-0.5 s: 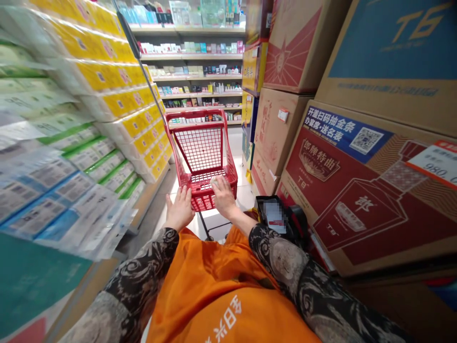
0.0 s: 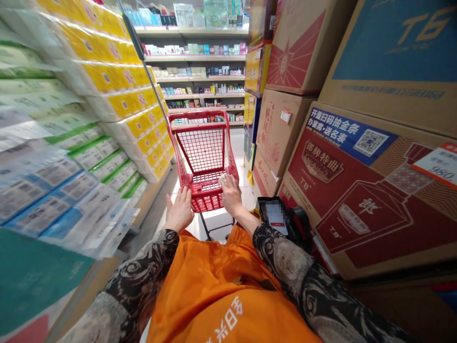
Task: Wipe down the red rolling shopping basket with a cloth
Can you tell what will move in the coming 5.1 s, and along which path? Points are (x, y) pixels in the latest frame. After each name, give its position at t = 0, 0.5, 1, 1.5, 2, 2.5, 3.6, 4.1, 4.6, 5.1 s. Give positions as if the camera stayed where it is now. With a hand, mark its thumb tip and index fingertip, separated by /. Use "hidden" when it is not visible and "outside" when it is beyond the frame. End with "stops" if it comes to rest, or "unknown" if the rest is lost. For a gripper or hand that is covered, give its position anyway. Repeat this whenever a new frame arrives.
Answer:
red rolling shopping basket: (203, 162) (204, 163) (200, 164) (197, 167) (193, 165) (192, 167) (195, 170) (189, 170) (184, 176) (186, 174)
small white cloth: (224, 178) (233, 174) (227, 182) (229, 181) (230, 181) (236, 180) (233, 176) (227, 175) (210, 173) (201, 172)
left hand: (191, 209)/(190, 190) (205, 209)/(204, 191) (210, 206)/(209, 186) (213, 202)/(213, 182) (211, 198)/(212, 180) (207, 195)/(208, 177) (206, 191)/(206, 173) (193, 193)/(192, 175) (187, 196)/(182, 176) (194, 189)/(195, 170)
right hand: (227, 190)/(221, 179) (237, 185)/(231, 175) (230, 194)/(223, 183) (229, 192)/(224, 183) (229, 192)/(225, 180) (236, 190)/(232, 179) (236, 186)/(230, 176) (230, 186)/(224, 174) (215, 184)/(207, 174) (203, 188)/(200, 172)

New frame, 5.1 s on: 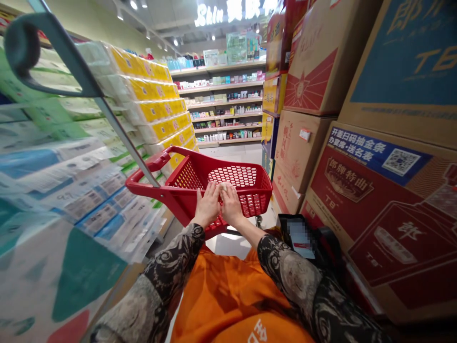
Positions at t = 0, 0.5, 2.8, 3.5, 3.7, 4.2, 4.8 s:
small white cloth: (224, 187) (232, 191) (201, 187) (237, 190) (242, 192) (245, 192) (238, 194)
left hand: (217, 202)/(219, 185) (233, 194)/(232, 191) (212, 196)/(215, 190) (237, 193)/(238, 190) (241, 194)/(243, 190) (244, 194)/(246, 188) (225, 197)/(224, 184)
right hand: (225, 202)/(223, 187) (242, 202)/(237, 188) (256, 204)/(252, 189) (253, 208)/(250, 192) (255, 208)/(252, 192) (253, 208)/(249, 192) (243, 197)/(238, 189)

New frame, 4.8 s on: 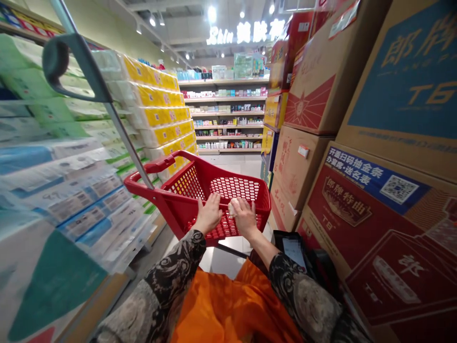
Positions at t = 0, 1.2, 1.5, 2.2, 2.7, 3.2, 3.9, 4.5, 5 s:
red rolling shopping basket: (209, 198) (212, 205) (203, 210) (208, 201) stops
small white cloth: (233, 207) (166, 174) (104, 114) (139, 178) (149, 219) (148, 217) (156, 225) (162, 221) (168, 215)
left hand: (219, 209)/(220, 195) (159, 202)/(147, 185) (143, 202)/(127, 187) (150, 223)/(140, 208) (159, 220)/(164, 215) (155, 222)/(156, 214) (156, 238)/(155, 222) (165, 229)/(166, 222) (153, 239)/(151, 226)
right hand: (238, 210)/(233, 201) (177, 177)/(163, 171) (120, 126)/(99, 119) (147, 185)/(135, 184) (162, 222)/(148, 213) (155, 223)/(145, 219) (166, 232)/(157, 226) (168, 226)/(159, 218) (167, 219)/(156, 215)

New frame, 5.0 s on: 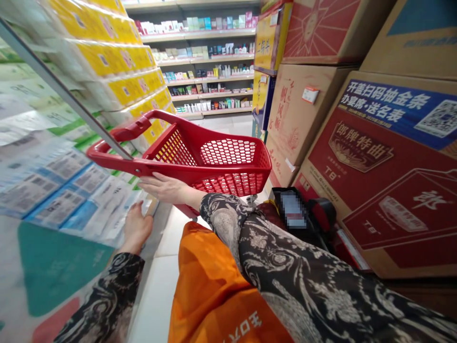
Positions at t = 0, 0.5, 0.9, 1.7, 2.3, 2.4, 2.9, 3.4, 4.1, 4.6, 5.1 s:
small white cloth: (157, 188) (162, 181) (166, 175) (207, 181) (226, 186) (230, 191) (239, 185) (253, 183) (235, 187) (224, 188) (213, 190)
left hand: (148, 214)/(142, 202) (163, 216)/(151, 199) (177, 214)/(168, 195) (203, 215)/(199, 194) (222, 208)/(221, 188) (224, 210)/(224, 190) (232, 208)/(233, 187) (246, 202)/(246, 183) (227, 202)/(225, 183) (213, 201)/(209, 182) (198, 200)/(192, 182)
right hand: (158, 192)/(143, 189) (168, 190)/(153, 187) (179, 185)/(163, 181) (214, 187)/(201, 183) (233, 192)/(223, 186) (236, 197)/(226, 192) (243, 193)/(234, 187) (261, 191)/(252, 183) (241, 194)/(232, 188) (229, 195)/(219, 188) (217, 196)/(207, 190)

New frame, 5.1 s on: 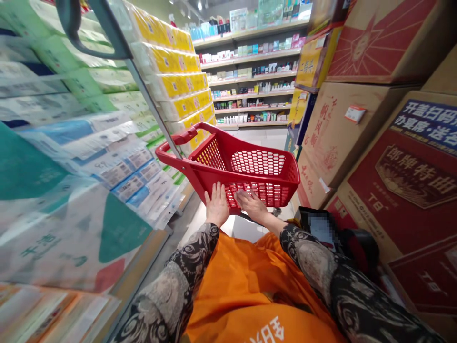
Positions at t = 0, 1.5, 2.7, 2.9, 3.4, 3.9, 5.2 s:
red rolling shopping basket: (234, 173) (237, 174) (237, 177) (241, 176) (253, 179) (254, 184) (250, 177)
small white cloth: (239, 196) (180, 169) (290, 174) (266, 171) (240, 159) (194, 123) (215, 173)
left hand: (224, 202)/(222, 185) (185, 200)/(178, 180) (200, 185)/(199, 164) (207, 186)/(207, 165) (208, 180)/(205, 159) (206, 168)/(193, 147) (189, 170)/(191, 159)
right hand: (242, 202)/(233, 195) (189, 181)/(178, 175) (292, 183)/(285, 172) (271, 181)/(262, 170) (246, 166)/(235, 155) (207, 137)/(188, 127) (225, 180)/(212, 172)

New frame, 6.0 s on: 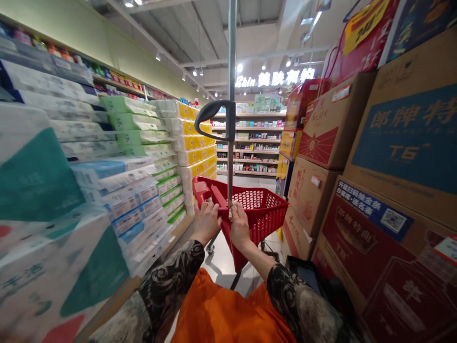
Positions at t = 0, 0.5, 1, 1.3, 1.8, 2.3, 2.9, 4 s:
red rolling shopping basket: (243, 214) (242, 215) (238, 211) (235, 210) (239, 213) (249, 215) (250, 215) (254, 217)
small white cloth: (232, 211) (230, 210) (247, 207) (239, 211) (240, 208) (238, 202) stops
left hand: (219, 215)/(219, 207) (219, 216)/(219, 208) (235, 218)/(231, 197) (227, 213)/(223, 198) (227, 220)/(226, 200) (232, 217)/(230, 199) (222, 216)/(220, 198) (227, 215)/(221, 194)
right hand: (236, 218)/(231, 206) (232, 220)/(226, 208) (251, 212)/(244, 203) (245, 216)/(239, 205) (244, 215)/(239, 202) (242, 209)/(238, 199) (244, 207)/(239, 198) (244, 206)/(241, 194)

